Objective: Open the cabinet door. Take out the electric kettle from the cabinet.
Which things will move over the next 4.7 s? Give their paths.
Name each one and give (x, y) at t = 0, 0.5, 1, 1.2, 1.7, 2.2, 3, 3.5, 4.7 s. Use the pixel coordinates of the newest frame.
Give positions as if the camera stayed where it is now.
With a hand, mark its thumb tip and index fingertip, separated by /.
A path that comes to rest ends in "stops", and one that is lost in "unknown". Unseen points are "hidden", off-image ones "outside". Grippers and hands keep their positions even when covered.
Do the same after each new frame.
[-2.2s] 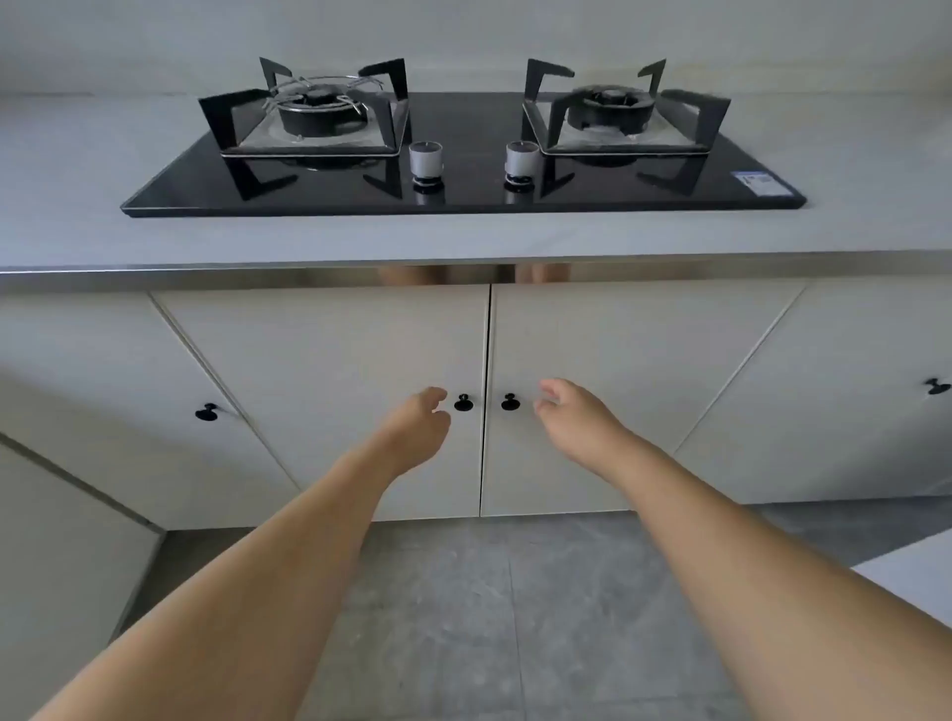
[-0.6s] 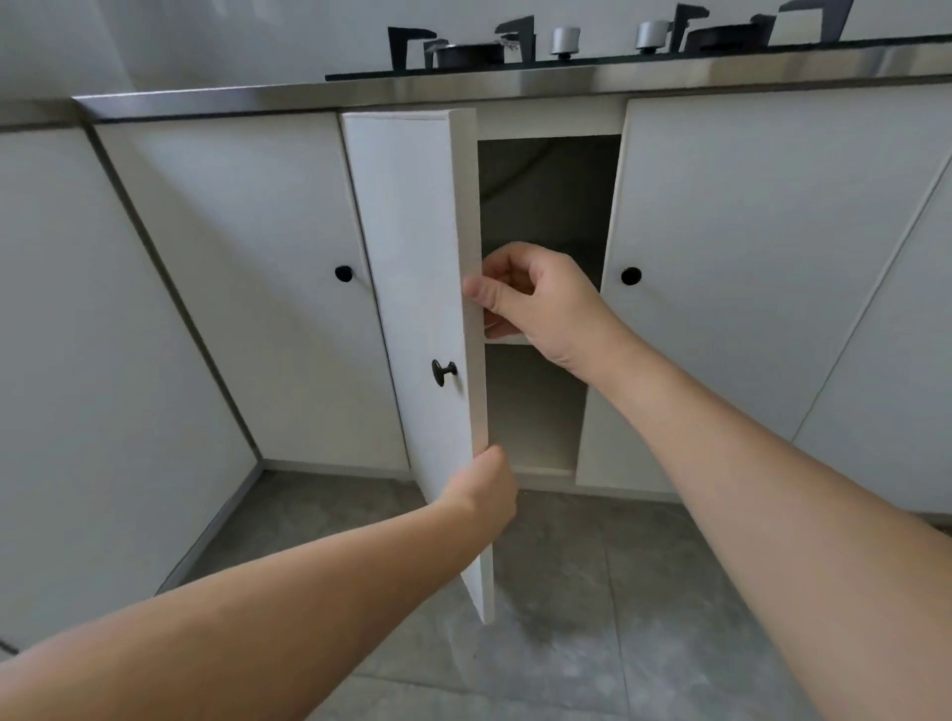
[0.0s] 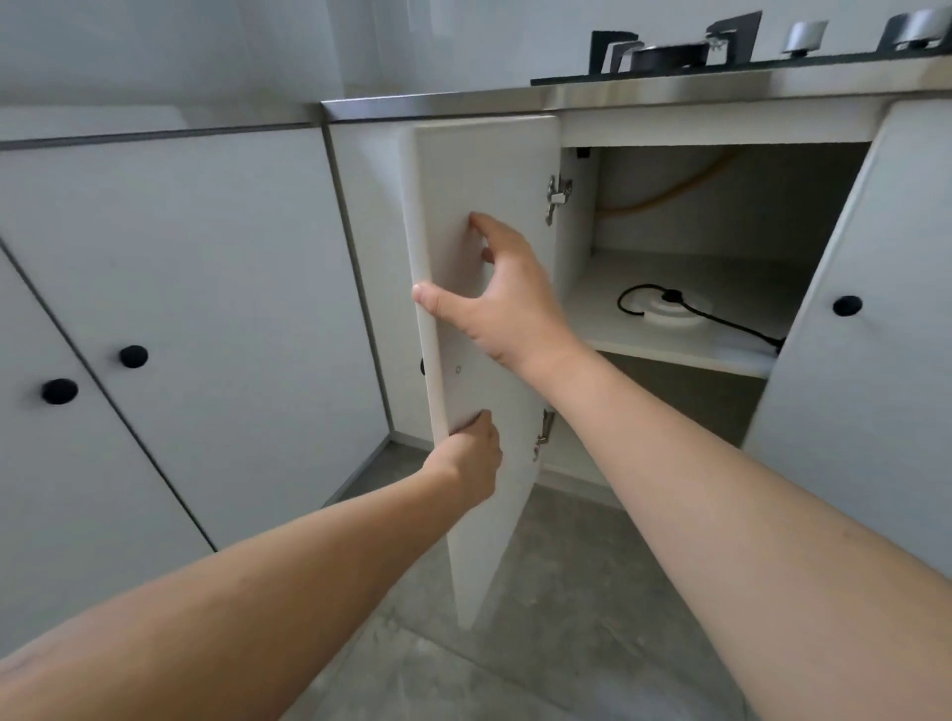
white cabinet door with black knob: (491, 357) (449, 324) stops
white cabinet door with black knob: (878, 372) (878, 372) (878, 372) (878, 372) outside outside outside outside outside
left hand: (458, 470)/(474, 450) (586, 441)/(587, 441) (737, 354)/(741, 342) (776, 366)/(798, 349) (831, 377)/(810, 402) outside outside outside (636, 261)/(623, 259)
right hand: (416, 283)/(471, 216) (662, 276)/(660, 254) (839, 271)/(813, 246) (813, 260)/(802, 222) (877, 273)/(896, 281) outside outside outside (691, 308)/(716, 274)

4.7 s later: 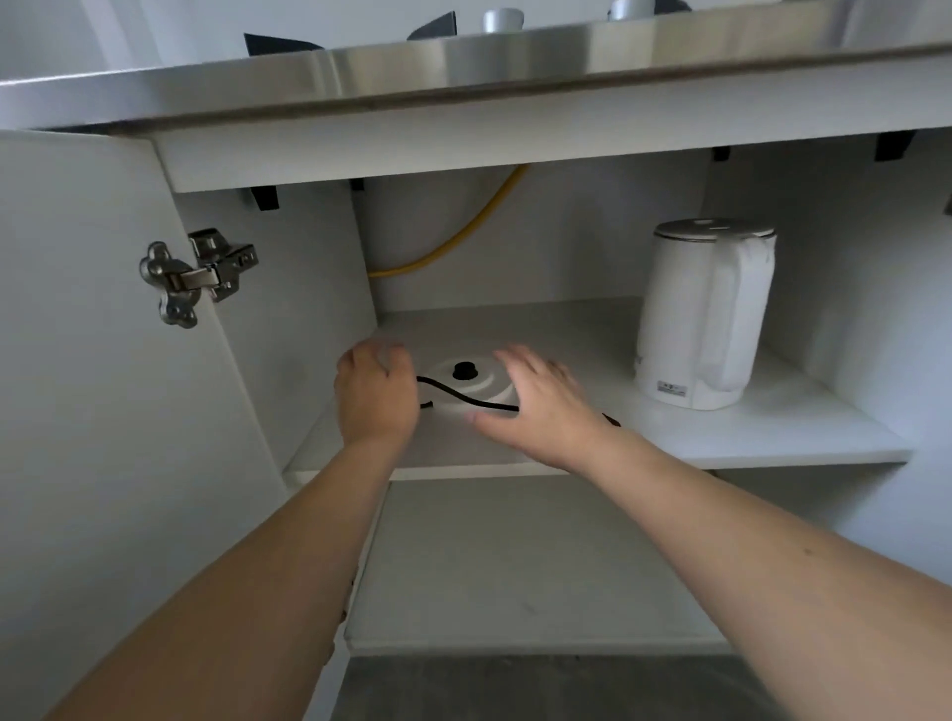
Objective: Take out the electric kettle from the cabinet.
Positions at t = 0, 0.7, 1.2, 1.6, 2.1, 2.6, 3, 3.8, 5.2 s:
white electric kettle: (702, 315) (702, 315) (702, 315) (695, 317) (697, 326) (734, 366) (791, 405) hidden outside
left hand: (388, 347)/(377, 343) (433, 371)/(429, 389) (551, 336)/(552, 330) (694, 288)/(700, 302) (705, 271)/(716, 295) (821, 268)/(765, 312) (786, 315)/(760, 307) unknown
right hand: (469, 406)/(496, 346) (509, 365)/(512, 345) (704, 340)/(687, 328) (781, 265)/(754, 274) (777, 248)/(729, 281) (837, 265)/(796, 283) outside/(869, 279) unknown

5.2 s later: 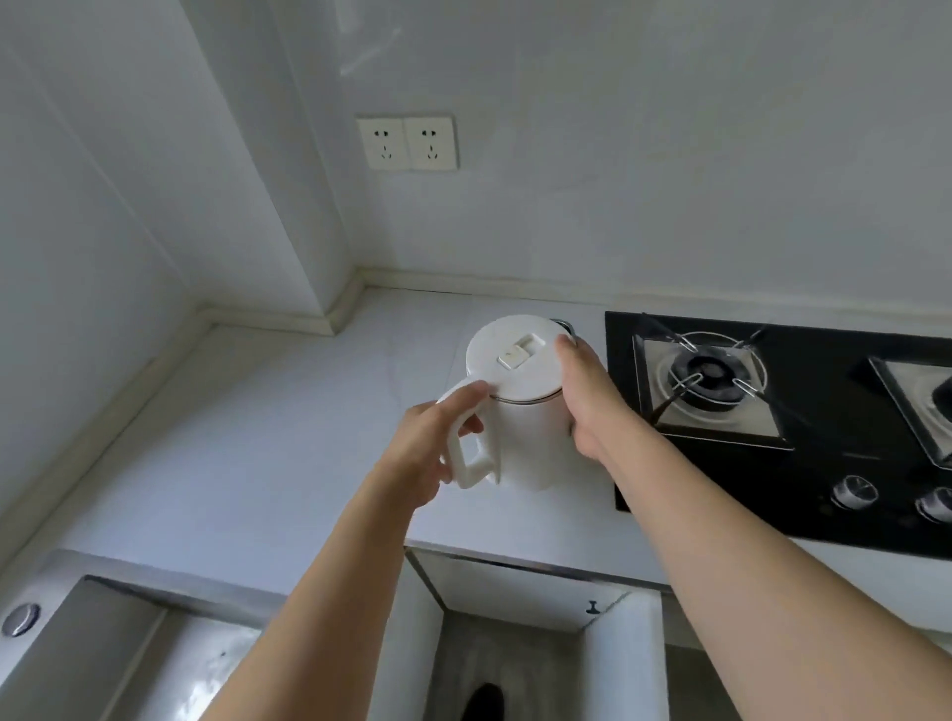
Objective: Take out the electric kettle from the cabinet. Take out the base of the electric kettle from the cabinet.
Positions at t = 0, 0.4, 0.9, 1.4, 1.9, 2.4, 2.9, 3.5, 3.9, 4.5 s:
white electric kettle: (518, 401) (421, 348) (408, 336) (387, 327) stops
left hand: (484, 387)/(487, 414) (370, 306)/(376, 336) (355, 293)/(353, 317) (378, 302)/(363, 286) (621, 488)/(602, 442) outside/(883, 720) outside/(857, 704) (722, 615)/(710, 594) (708, 549)/(688, 527) (669, 530)/(662, 523)
right hand: (557, 338)/(538, 343) (429, 283)/(428, 287) (405, 268)/(413, 272) (514, 339)/(517, 342) (743, 548)/(721, 534) outside outside (777, 615)/(780, 586) (732, 597)/(737, 562) (733, 597)/(727, 564)

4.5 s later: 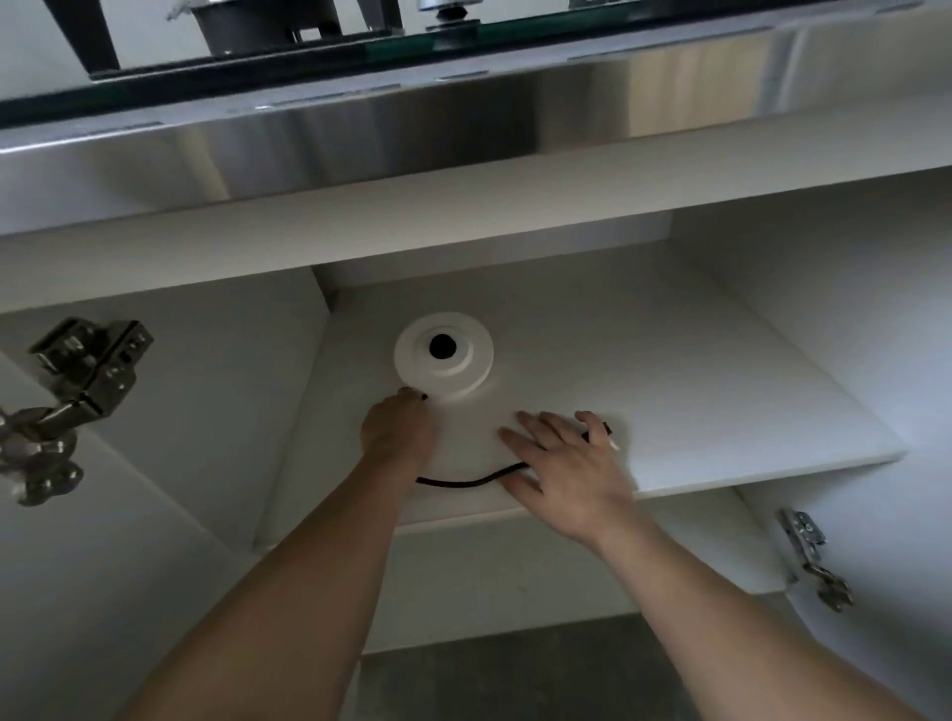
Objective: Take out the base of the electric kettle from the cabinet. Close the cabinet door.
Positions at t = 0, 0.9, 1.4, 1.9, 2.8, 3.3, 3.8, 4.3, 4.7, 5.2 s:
white cabinet door with black knob: (89, 572) (89, 572) (89, 572) (89, 572) (89, 572) (89, 572) (89, 572) (89, 572) outside outside
round white kettle base with black cord: (443, 355) (418, 487) hidden hidden outside outside stops
left hand: (409, 409)/(408, 407) outside unknown

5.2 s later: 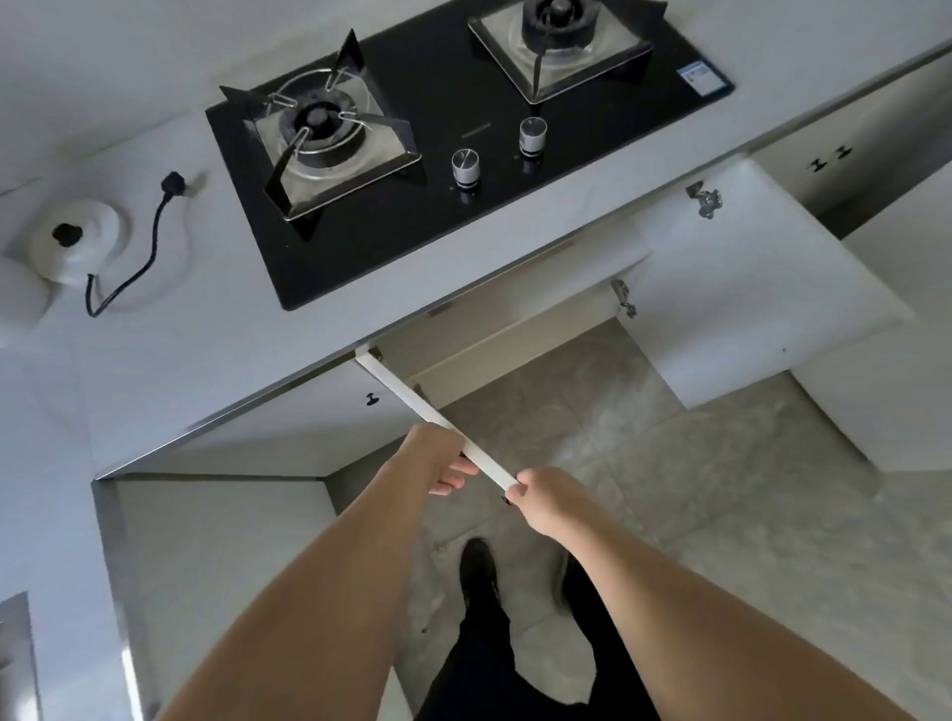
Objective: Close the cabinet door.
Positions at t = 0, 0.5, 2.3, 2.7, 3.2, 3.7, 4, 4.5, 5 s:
white cabinet door with black knob: (439, 425) (473, 388) (448, 364) stops
white cabinet door with black knob: (751, 282) (751, 282) (780, 268) (769, 266) (755, 273) (709, 257) (666, 245) (660, 215) (671, 200)
left hand: (453, 448)/(469, 457) (498, 354)/(500, 366) (712, 220)/(704, 234) (905, 269)/(850, 323) (865, 316)/(789, 357) (719, 318)/(700, 367) (634, 288)/(627, 328) (565, 207)/(579, 248) (551, 212)/(564, 240)
right hand: (513, 483)/(521, 497) (575, 351)/(580, 376) (837, 197)/(836, 192) (872, 211)/(867, 230) (823, 259)/(843, 273) (726, 271)/(720, 291) (667, 255)/(663, 262) (631, 159)/(623, 219) (634, 158)/(614, 215)

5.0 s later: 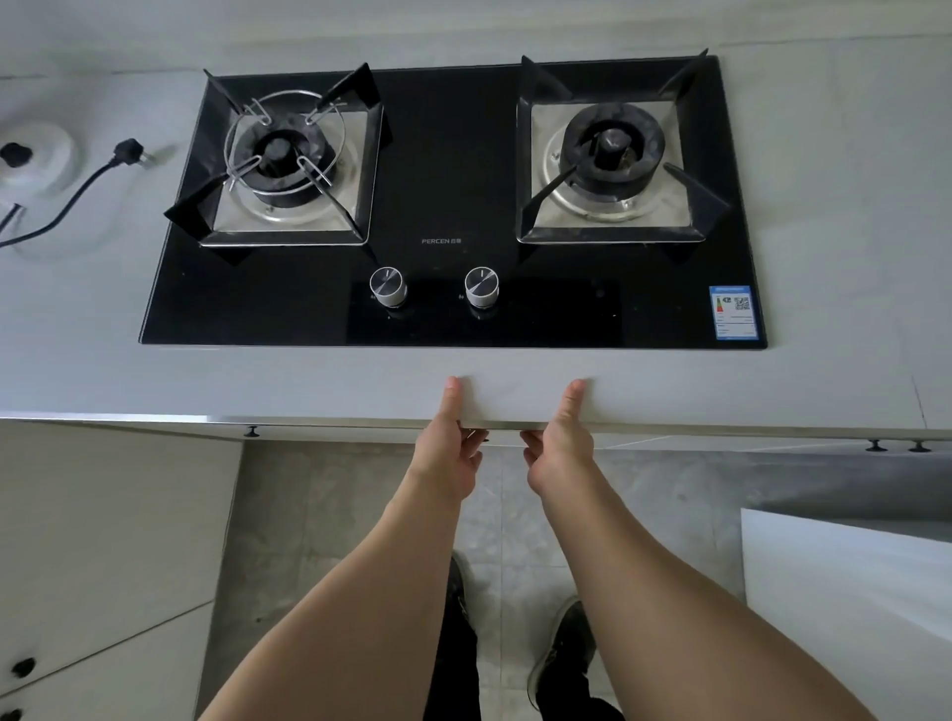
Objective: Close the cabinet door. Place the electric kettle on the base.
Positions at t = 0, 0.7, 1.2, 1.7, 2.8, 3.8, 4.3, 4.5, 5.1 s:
white cabinet door with black knob: (602, 439) (568, 513) (568, 513) hidden hidden hidden hidden hidden hidden
left hand: (460, 379)/(479, 404) (385, 418)/(392, 438) outside/(30, 376) outside outside outside outside outside outside
right hand: (580, 374)/(542, 411) (491, 397)/(489, 419) (99, 328)/(160, 339) outside outside outside outside outside (38, 145)/(7, 138)

